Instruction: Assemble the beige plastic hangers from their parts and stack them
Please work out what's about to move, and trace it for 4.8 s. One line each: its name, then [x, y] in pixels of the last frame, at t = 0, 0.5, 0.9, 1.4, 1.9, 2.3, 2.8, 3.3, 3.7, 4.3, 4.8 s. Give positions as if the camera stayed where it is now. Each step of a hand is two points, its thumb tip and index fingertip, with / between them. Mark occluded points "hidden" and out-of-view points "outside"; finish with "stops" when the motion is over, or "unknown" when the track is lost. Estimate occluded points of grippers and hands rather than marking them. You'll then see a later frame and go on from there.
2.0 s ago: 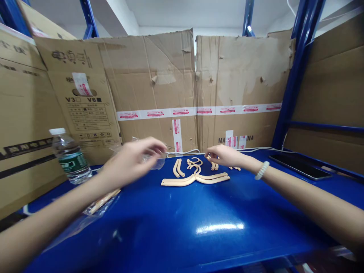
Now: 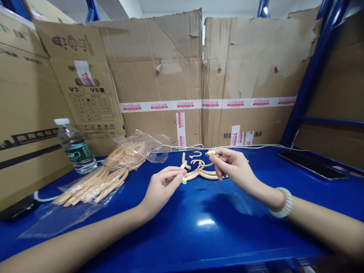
beige plastic hanger arm: [181, 170] [180, 176] [176, 186] [172, 189] [174, 195] [174, 197] [174, 198] [173, 197] [173, 197] [177, 182] [175, 179]
beige plastic hanger hook: [209, 154] [200, 177] [204, 177] [200, 176] [199, 177] [200, 177] [201, 178] [201, 178] [201, 179] [200, 175] [195, 172]
left hand: [183, 177]/[188, 177] [189, 187]/[182, 168] [194, 199]/[184, 199] [194, 197]/[180, 197] [195, 201]/[182, 201] [195, 202]/[181, 202] [196, 203]/[181, 203] [196, 205]/[182, 203] [196, 205]/[182, 203] [195, 194]/[186, 178] [196, 192]/[185, 178]
right hand: [209, 159]/[206, 159] [204, 174]/[200, 176] [198, 187]/[200, 175] [198, 188]/[196, 190] [197, 192]/[197, 193] [195, 193]/[200, 194] [194, 194]/[200, 193] [194, 193]/[201, 193] [196, 193]/[202, 196] [193, 187]/[198, 188] [212, 152]/[213, 156]

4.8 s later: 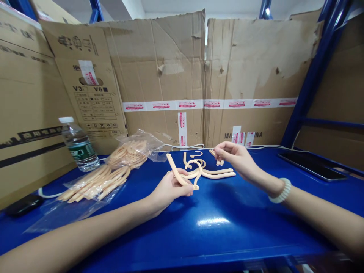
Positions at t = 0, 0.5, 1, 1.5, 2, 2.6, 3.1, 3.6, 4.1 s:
beige plastic hanger hook: [198, 168] [198, 167] [198, 167] [198, 167] [192, 165] [187, 173] [190, 176] [193, 174] [196, 169]
beige plastic hanger arm: [215, 155] [215, 155] [221, 150] [210, 161] [211, 156] [207, 169] [204, 171] stops
left hand: [198, 189]/[188, 175] [198, 188]/[188, 174] [198, 188]/[187, 175] [197, 188]/[187, 175] [197, 187]/[188, 174] [199, 196]/[190, 183] [199, 197]/[196, 183] [198, 196]/[194, 181] [198, 197]/[196, 180]
right hand: [214, 150]/[215, 153] [218, 163]/[215, 163] [220, 147]/[217, 147] [217, 152]/[213, 155] [207, 174]/[204, 159] [201, 188]/[197, 173] [198, 188]/[194, 179] [199, 189]/[197, 180] [197, 191]/[198, 184]

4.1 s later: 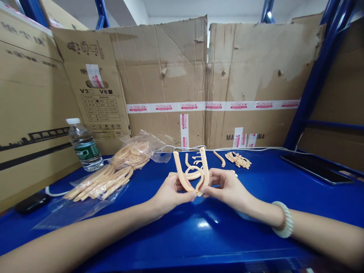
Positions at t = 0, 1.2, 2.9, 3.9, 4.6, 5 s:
beige plastic hanger hook: [198, 170] [205, 163] stops
beige plastic hanger arm: [206, 172] [219, 180] [218, 179] hidden [217, 178] [215, 176]
left hand: [200, 197]/[198, 181] [183, 171]/[176, 169] [178, 181]/[181, 180] [181, 179]/[184, 173] [180, 179]/[184, 175] [180, 178]/[185, 176]
right hand: [199, 192]/[200, 185] [231, 179]/[232, 178] [229, 179]/[225, 175] unknown

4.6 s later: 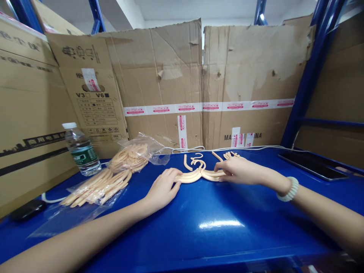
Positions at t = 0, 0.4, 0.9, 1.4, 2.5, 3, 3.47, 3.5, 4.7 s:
left hand: [179, 181]/[183, 177] [178, 180]/[184, 177] [171, 184]/[187, 180] [171, 184]/[186, 180] [171, 186]/[187, 178] [170, 186]/[186, 178] [168, 184]/[183, 176] [168, 184]/[183, 176] [173, 168]/[188, 169]
right hand: [221, 178]/[217, 175] [217, 203]/[209, 194] [216, 202]/[207, 194] [217, 202]/[208, 195] [217, 202]/[209, 195] [217, 202]/[210, 196] [217, 202]/[209, 196] [217, 202]/[209, 196] [203, 153]/[199, 153]

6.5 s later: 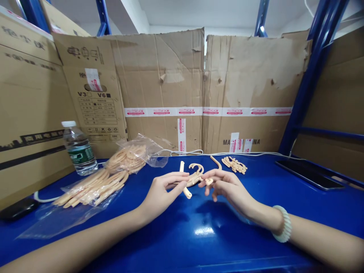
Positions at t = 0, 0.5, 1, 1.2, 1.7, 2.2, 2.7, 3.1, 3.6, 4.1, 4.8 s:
beige plastic hanger arm: [183, 180] [177, 179] [176, 186] [176, 186] [178, 191] [179, 194] [179, 194] [179, 194] [182, 188] [178, 180] [176, 179]
beige plastic hanger hook: [209, 181] [204, 177] [210, 173] [209, 172] [205, 174] [206, 176] [209, 176] [210, 177] [202, 183] [198, 174] [196, 173]
left hand: [185, 183]/[191, 181] [186, 185]/[180, 171] [189, 190]/[184, 189] [189, 191]/[183, 192] [189, 193]/[186, 197] [191, 196]/[187, 199] [191, 197]/[187, 201] [195, 199]/[189, 200] [194, 196]/[190, 185] [195, 198]/[187, 186] [194, 194]/[186, 185]
right hand: [210, 185]/[203, 179] [201, 189]/[209, 183] [201, 192]/[202, 188] [202, 191]/[202, 186] [200, 190]/[199, 191] [199, 190]/[203, 191] [200, 192]/[205, 191] [199, 192]/[204, 191] [196, 200]/[199, 198] [208, 169]/[205, 168] [218, 165]/[217, 166]

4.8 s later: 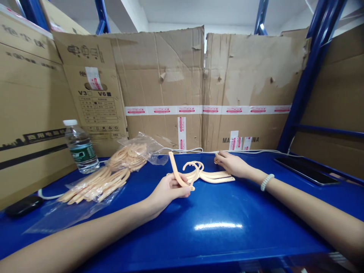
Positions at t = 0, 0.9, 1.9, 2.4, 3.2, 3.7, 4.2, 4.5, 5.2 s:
beige plastic hanger arm: [177, 175] [178, 175] [176, 186] [175, 189] [180, 182] [179, 180] [172, 173] [178, 178] [179, 188]
beige plastic hanger hook: [196, 168] [197, 171] hidden hidden hidden hidden [188, 161] [201, 160] [203, 169]
beige plastic hanger arm: [217, 158] [207, 160] [208, 173] [207, 174] [206, 179] [205, 178] [217, 170] [216, 177] [214, 187]
left hand: [195, 190]/[187, 181] [196, 191]/[188, 185] [197, 201]/[195, 196] [197, 203]/[196, 199] [197, 202]/[194, 197] [197, 197]/[194, 193] [186, 176]/[182, 175] [177, 170]/[173, 169] [169, 170]/[169, 171]
right hand: [218, 162]/[216, 163] [210, 169]/[207, 168] [201, 193]/[198, 184] [200, 193]/[196, 182] [199, 202]/[199, 194] [196, 198]/[198, 189] [209, 179]/[211, 175] [217, 181]/[218, 177] [222, 187]/[223, 186]

